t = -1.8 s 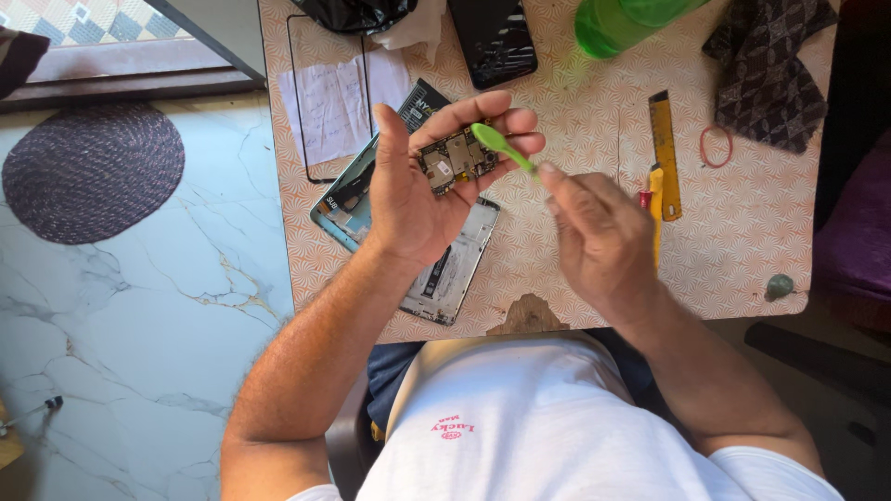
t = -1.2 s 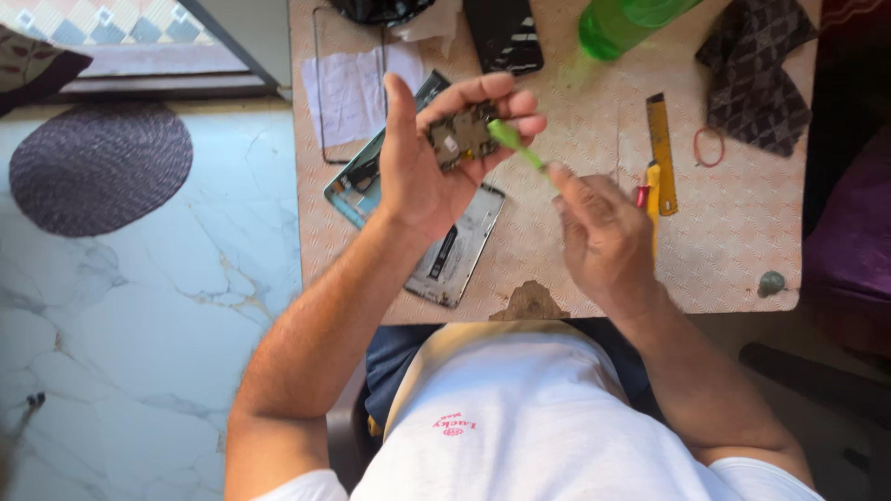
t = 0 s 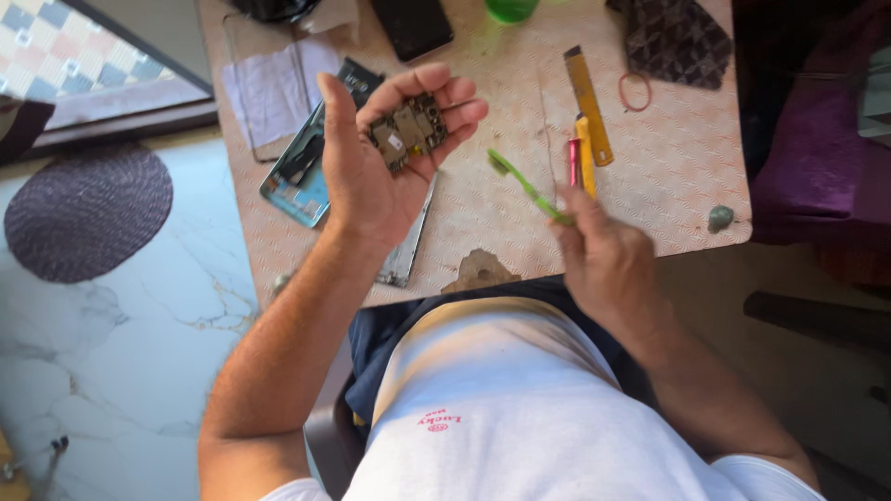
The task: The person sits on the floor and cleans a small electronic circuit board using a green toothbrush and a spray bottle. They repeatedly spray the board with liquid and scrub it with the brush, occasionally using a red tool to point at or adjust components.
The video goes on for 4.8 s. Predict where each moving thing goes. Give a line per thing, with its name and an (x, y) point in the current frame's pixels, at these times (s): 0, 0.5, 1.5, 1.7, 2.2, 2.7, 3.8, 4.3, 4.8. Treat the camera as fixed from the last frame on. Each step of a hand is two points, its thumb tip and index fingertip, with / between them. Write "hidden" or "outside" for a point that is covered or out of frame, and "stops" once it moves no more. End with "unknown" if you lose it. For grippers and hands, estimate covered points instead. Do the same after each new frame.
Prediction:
small phone circuit board: (406, 132) (439, 127) (425, 135) (422, 133) (418, 107) (403, 19) (470, 110) (698, 242) (803, 399)
green toothbrush: (540, 199) (486, 187) (508, 165) (504, 174) (513, 173) (522, 188) (380, 142) stops
left hand: (310, 73)/(441, 72) (343, 82)/(472, 68) (339, 88)/(467, 79) (334, 81)/(465, 76) (320, 58)/(448, 58) outside outside/(532, 103) (700, 121)/(738, 265) (727, 305)/(856, 394)
right hand: (555, 223)/(562, 186) (508, 212)/(500, 186) (513, 180)/(507, 161) (510, 195)/(501, 177) (517, 177)/(513, 148) (519, 144)/(525, 119) (491, 385)/(513, 380) (512, 461)/(526, 465) (643, 479)/(659, 477)

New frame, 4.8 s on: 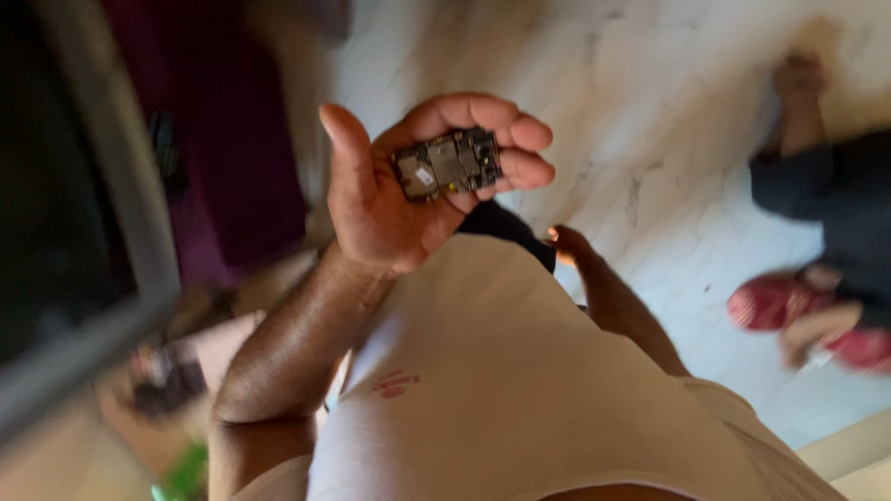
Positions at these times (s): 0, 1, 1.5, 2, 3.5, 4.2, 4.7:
small phone circuit board: (447, 164) outside outside (405, 240) outside (67, 74) (145, 122)
left hand: (318, 118)/(495, 124) (529, 101)/outside (597, 140)/outside (358, 336)/(376, 217) outside/(3, 36) outside/(89, 49) (20, 124)/(164, 91)
right hand: (531, 248)/(545, 238) outside outside (558, 66)/(545, 56) (348, 259)/(333, 248) (337, 250)/(324, 237) (306, 265)/(295, 250)

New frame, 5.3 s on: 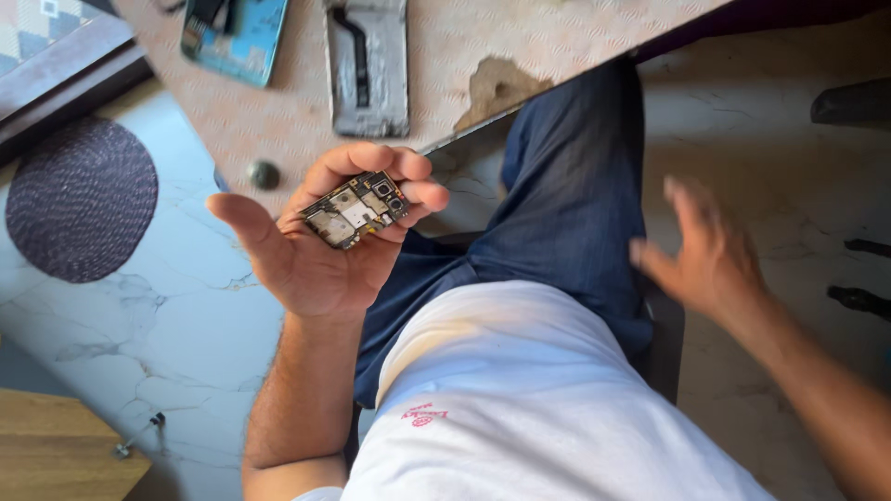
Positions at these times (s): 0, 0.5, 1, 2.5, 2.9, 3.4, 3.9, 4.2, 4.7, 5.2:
small phone circuit board: (355, 210) (414, 166) outside (271, 196) (233, 248) (253, 196) (264, 161) (215, 107) (195, 53) (197, 92)
green toothbrush: (470, 5) (470, 5) (470, 5) (470, 5) (470, 5) (470, 5) outside outside outside (423, 21)
dark plastic armchair: (663, 348) (636, 304) hidden (690, 242) (692, 231) (717, 228) stops
left hand: (204, 208)/(377, 175) (301, 148)/(459, 149) outside (58, 198)/(291, 136) (17, 262)/(223, 163) (48, 221)/(248, 105) (44, 151)/(271, 56) (4, 79)/outside (2, 35)/outside (21, 78)/outside
right hand: (641, 253)/(675, 186) (609, 318)/(626, 270) (609, 266)/(600, 252) (664, 156)/(654, 156) (667, 120)/(658, 131) (658, 87)/(667, 76) outside outside (439, 31)/outside unknown

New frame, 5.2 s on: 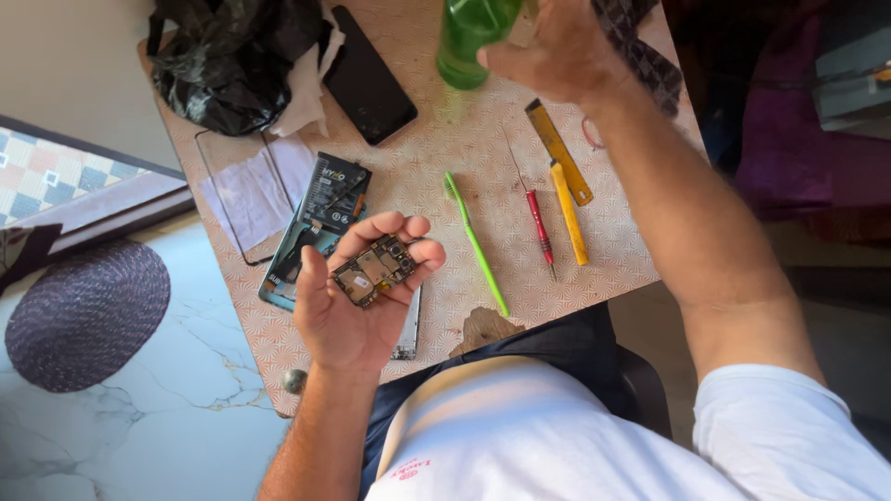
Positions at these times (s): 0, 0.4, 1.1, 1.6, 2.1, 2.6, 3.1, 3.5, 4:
small phone circuit board: (374, 270) (367, 267) (365, 264) (362, 263) (391, 267) (401, 263) stops
green spray bottle: (473, 35) (493, 69) (488, 75) (526, 206) (456, 333) (420, 327) (425, 311) (442, 306) (436, 305)
left hand: (299, 252)/(393, 222) (297, 245)/(389, 218) (288, 245)/(384, 213) (248, 256)/(376, 206) (279, 246)/(413, 214) (308, 242)/(427, 213) (300, 242)/(424, 218) (313, 245)/(429, 218) (316, 243)/(430, 218)
right hand: (475, 62)/(486, 1) (469, 112)/outside (462, 109)/outside (581, 179)/outside (519, 337)/(476, 234) (473, 339)/(427, 268) (478, 329)/(435, 257) (480, 322)/(452, 246) (474, 317)/(453, 248)

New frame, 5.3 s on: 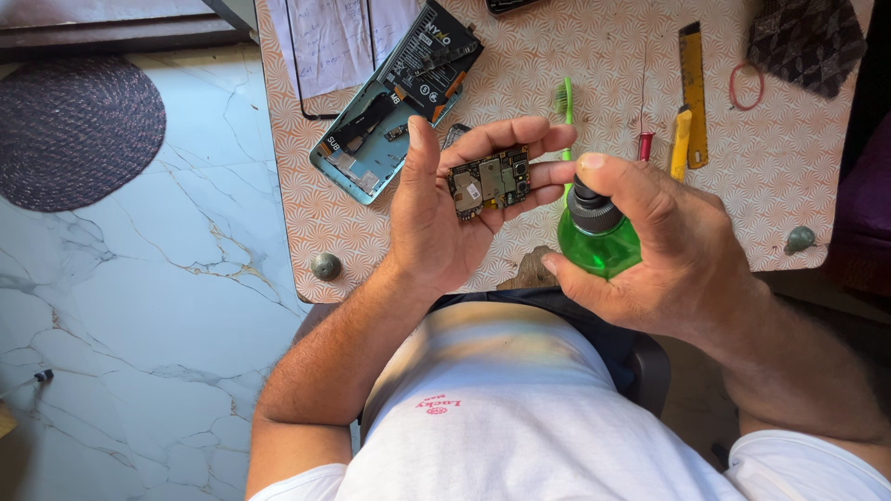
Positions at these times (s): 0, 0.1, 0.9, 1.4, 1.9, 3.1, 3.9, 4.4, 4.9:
small phone circuit board: (489, 181) (489, 181) (485, 178) (483, 177) (483, 176) (479, 174) (464, 169) (456, 161) (449, 162)
green toothbrush: (567, 153) (567, 153) (567, 153) (567, 153) (567, 153) (567, 153) (567, 153) (571, 171) (536, 181)
green spray bottle: (599, 234) (600, 233) (607, 236) (615, 234) (613, 244) (614, 241) (636, 77) (644, 16) (644, 16)
left hand: (402, 122)/(536, 132) (402, 122)/(537, 132) (397, 120)/(532, 128) (391, 118)/(530, 127) (392, 116)/(530, 126) (382, 109)/(524, 121) (377, 116)/(502, 115) (333, 122)/(487, 107) (340, 129)/(482, 103)

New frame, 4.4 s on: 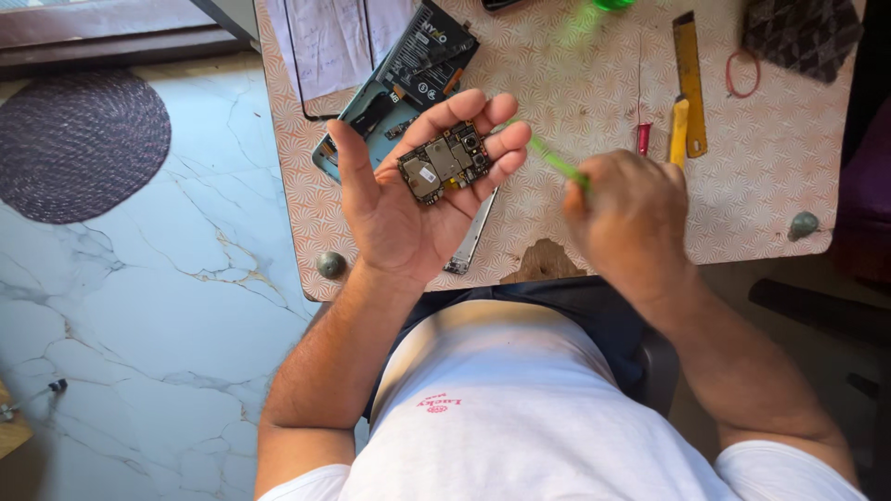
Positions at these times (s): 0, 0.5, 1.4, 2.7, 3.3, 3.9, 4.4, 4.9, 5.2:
small phone circuit board: (444, 163) (437, 164) (444, 168) (471, 168) (456, 160) (452, 156) (451, 158) (440, 159) (443, 157)
green toothbrush: (564, 166) (521, 179) (544, 201) (517, 206) (505, 239) (511, 235) (529, 223) (548, 215) (535, 215)
left hand: (321, 133)/(472, 107) (328, 139)/(467, 103) (334, 140)/(477, 103) (354, 128)/(509, 114) (331, 122)/(490, 104) (319, 127)/(477, 108) (317, 135)/(476, 117) (312, 129)/(463, 118) (319, 126)/(465, 113)
right hand: (569, 180)/(588, 175) (548, 216)/(539, 193) (567, 229)/(563, 205) (539, 239)/(537, 224) (532, 263)/(529, 247) (537, 261)/(534, 245) (546, 254)/(544, 242) (575, 244)/(579, 226) (568, 242)/(570, 226)

